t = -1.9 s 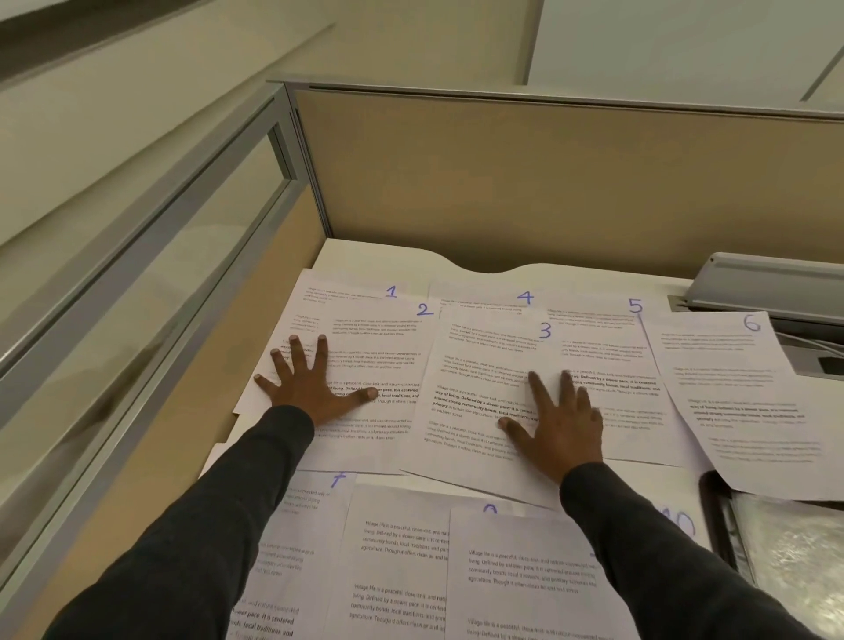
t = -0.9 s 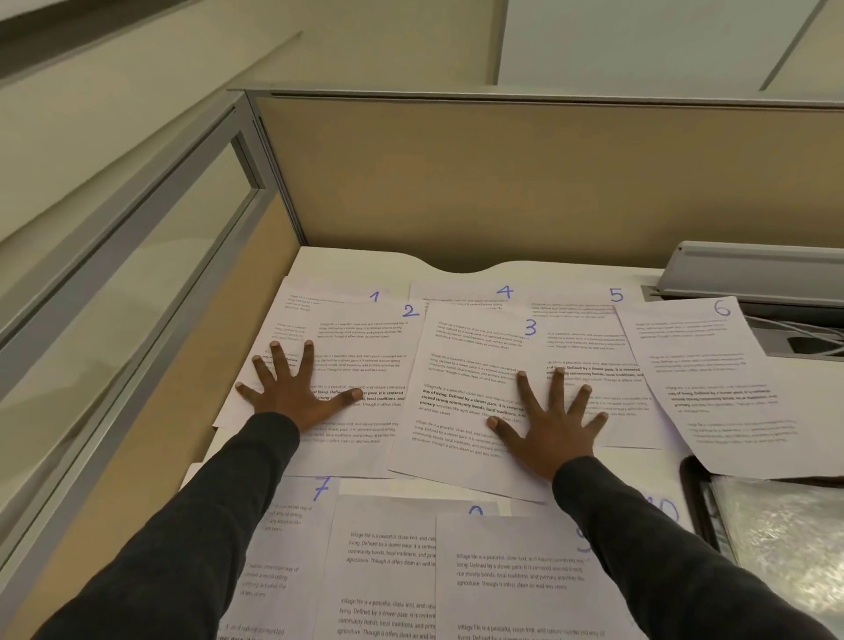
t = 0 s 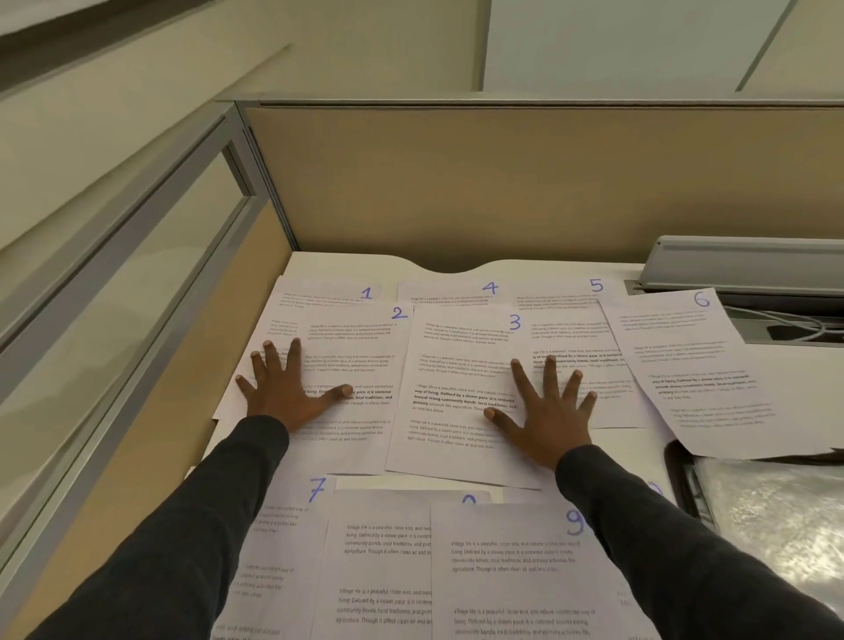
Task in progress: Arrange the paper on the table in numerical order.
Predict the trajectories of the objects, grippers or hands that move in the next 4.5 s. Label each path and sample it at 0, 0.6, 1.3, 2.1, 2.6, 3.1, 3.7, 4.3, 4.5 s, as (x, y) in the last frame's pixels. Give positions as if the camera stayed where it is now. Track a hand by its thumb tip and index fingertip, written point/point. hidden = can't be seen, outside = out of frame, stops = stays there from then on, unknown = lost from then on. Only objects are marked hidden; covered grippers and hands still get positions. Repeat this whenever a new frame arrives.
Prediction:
paper sheet numbered 9: (521, 594) (521, 594) (521, 594) (521, 594) (521, 594) (521, 594) (521, 594) outside outside
bunch of clear plastic sleeves: (778, 534) (778, 534) (778, 534) (748, 599) (773, 608) outside outside outside outside
left hand: (347, 388)/(294, 340) (515, 495)/(453, 426) outside/(802, 616) outside outside outside outside outside/(660, 611) outside/(606, 617)
right hand: (488, 410)/(518, 360) (619, 515)/(641, 447) outside outside outside outside outside (797, 535)/(770, 464) (722, 483)/(704, 425)

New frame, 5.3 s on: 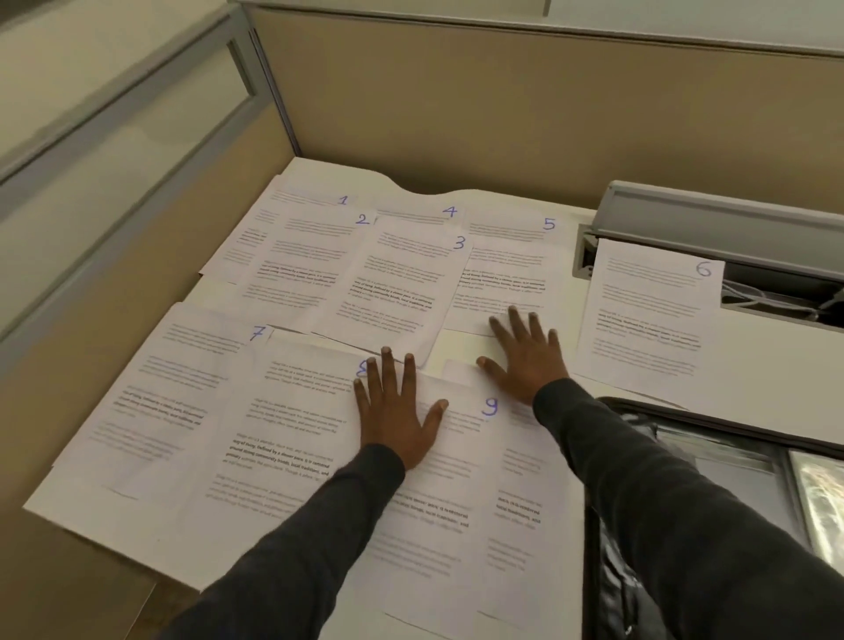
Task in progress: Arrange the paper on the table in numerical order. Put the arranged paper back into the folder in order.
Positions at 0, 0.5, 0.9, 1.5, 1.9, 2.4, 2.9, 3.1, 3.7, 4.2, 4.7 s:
paper sheet numbered 1: (264, 234) (264, 234) (264, 234) (264, 234) (264, 234) (266, 232) (276, 235) (271, 226) (278, 222) (250, 176) (276, 148)
paper sheet numbered 2: (301, 267) (301, 267) (301, 267) (312, 271) (322, 267) stops
paper sheet numbered 3: (393, 288) (408, 285) (406, 288) (405, 284) (407, 282) (413, 286) stops
paper sheet numbered 5: (505, 273) (534, 275) stops
paper sheet numbered 9: (429, 501) (416, 481) stops
left hand: (442, 399)/(404, 353) (452, 377)/(430, 335) (418, 351)/(389, 312) (359, 336)/(330, 305) (285, 283)/(252, 268) (252, 274)/(216, 274) (251, 272)/(231, 275) (261, 271)/(232, 262) (258, 262)/(234, 236) (215, 226)/(204, 209) (265, 244)/(255, 228)
right hand: (481, 357)/(496, 316) (496, 358)/(515, 323) (469, 362)/(493, 321) (423, 378)/(449, 336) (387, 362)/(419, 320) (366, 368)/(391, 327) (370, 371)/(392, 327) (372, 373)/(393, 327) (373, 372)/(393, 328) (373, 371)/(393, 327) (386, 323)/(415, 299)

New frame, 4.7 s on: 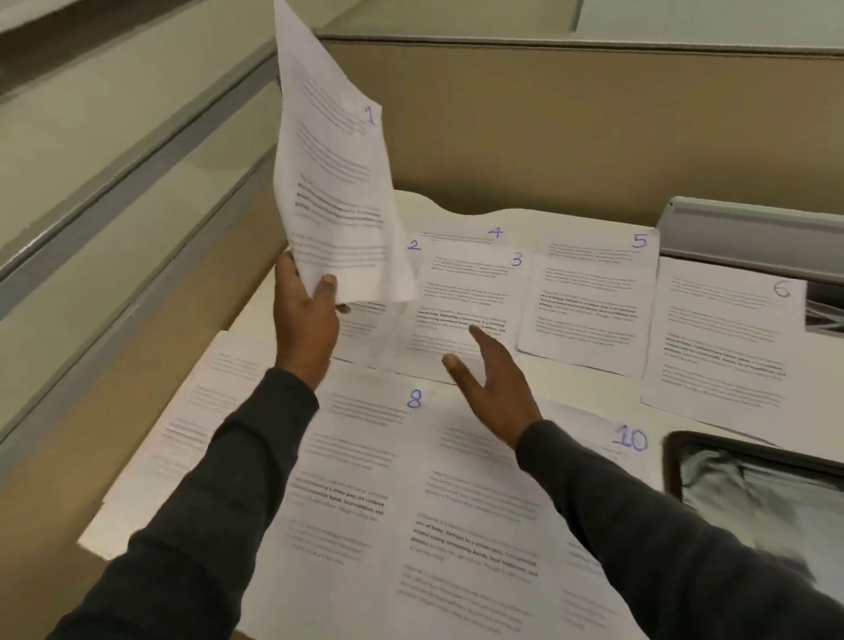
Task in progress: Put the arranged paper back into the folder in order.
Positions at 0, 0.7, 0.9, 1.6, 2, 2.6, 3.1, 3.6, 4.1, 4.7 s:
paper sheet numbered 1: (336, 178) outside outside outside outside outside outside outside outside outside
left hand: (325, 276)/(316, 260) outside outside outside outside outside outside outside outside outside
right hand: (448, 356)/(472, 327) outside outside outside outside outside outside outside outside outside

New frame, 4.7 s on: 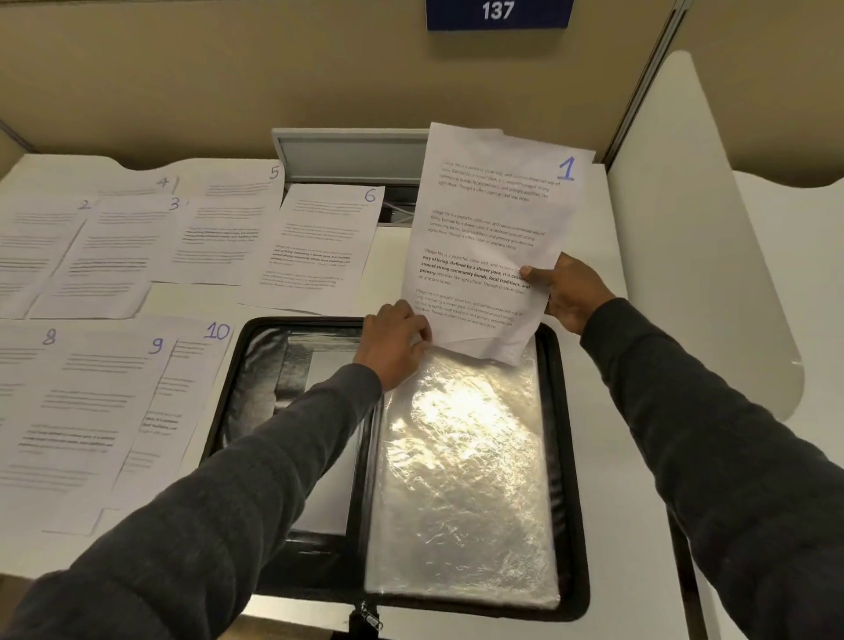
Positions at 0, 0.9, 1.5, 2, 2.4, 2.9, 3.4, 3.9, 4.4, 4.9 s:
paper sheet numbered 1: (492, 244) (463, 331) (453, 428) (454, 440) (455, 456) (398, 465) (288, 454) (298, 443) stops
clear plastic sleeve: (462, 468) (459, 461) (455, 457) (455, 453) (455, 452) (407, 449) (288, 449) (298, 436) stops
left hand: (422, 342)/(424, 339) (479, 278)/(468, 229) (468, 321)/(469, 323) (479, 337)/(466, 331) (472, 331)/(476, 333) (442, 369)/(433, 373) (249, 405)/(221, 406) (216, 382)/(210, 390) (64, 307)/(56, 314) (32, 301)/(0, 290)
right hand: (518, 272)/(518, 254) (498, 338)/(499, 329) (523, 351)/(517, 345) (517, 336)/(513, 336) (513, 387)/(510, 392) (469, 371)/(422, 386) (324, 507)/(337, 431) (295, 464)/(309, 411) (152, 376)/(175, 330) (60, 349)/(91, 310)

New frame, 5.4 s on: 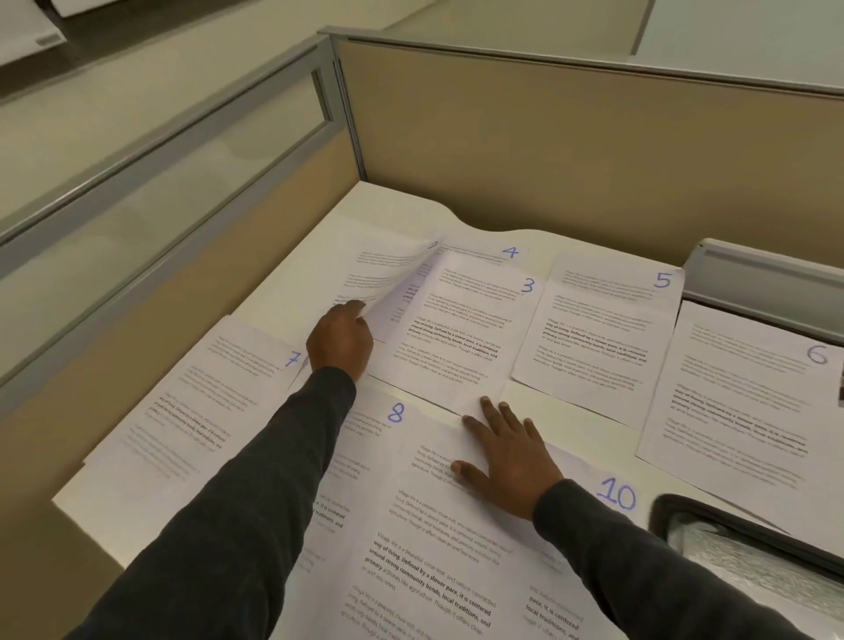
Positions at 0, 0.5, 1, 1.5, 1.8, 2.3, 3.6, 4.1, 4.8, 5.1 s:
paper sheet numbered 2: (376, 280) (589, 387) outside outside outside outside outside outside outside outside
left hand: (363, 314)/(356, 300) (586, 479)/(607, 443) outside outside outside outside outside outside outside outside
right hand: (451, 458)/(466, 410) (641, 392)/(608, 398) outside outside outside outside outside outside outside outside

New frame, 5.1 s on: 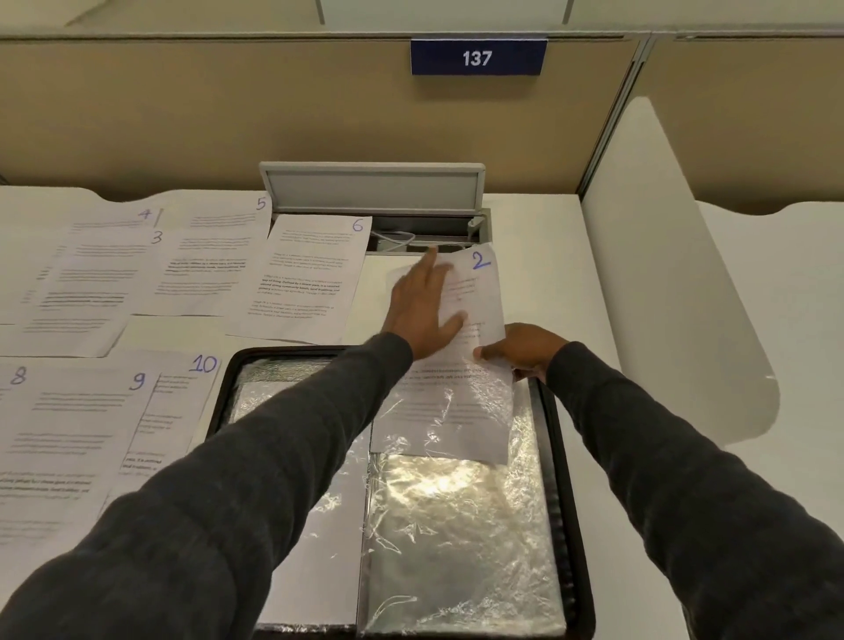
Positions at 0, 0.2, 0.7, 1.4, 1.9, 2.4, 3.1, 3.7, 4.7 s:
paper sheet numbered 2: (446, 359) (444, 358) (446, 374) (460, 470) (461, 485) (444, 488) (295, 496) (313, 472) (313, 472)
clear plastic sleeve: (455, 488) (455, 486) (457, 488) (462, 483) (460, 480) (442, 484) (278, 489) stops
left hand: (465, 317)/(451, 272) (459, 270)/(457, 250) (459, 274)/(459, 284) (471, 348)/(468, 357) (468, 343)/(471, 351) (481, 354)/(445, 368) (245, 405)/(225, 419) (213, 380)/(195, 388) (69, 316)/(13, 321)
right hand: (473, 354)/(475, 354) (470, 350)/(468, 346) (517, 370)/(509, 353) (513, 341)/(510, 322) (511, 362)/(509, 371) (484, 389)/(455, 414) (275, 520)/(288, 437) (221, 453)/(250, 400) (107, 369)/(125, 323)

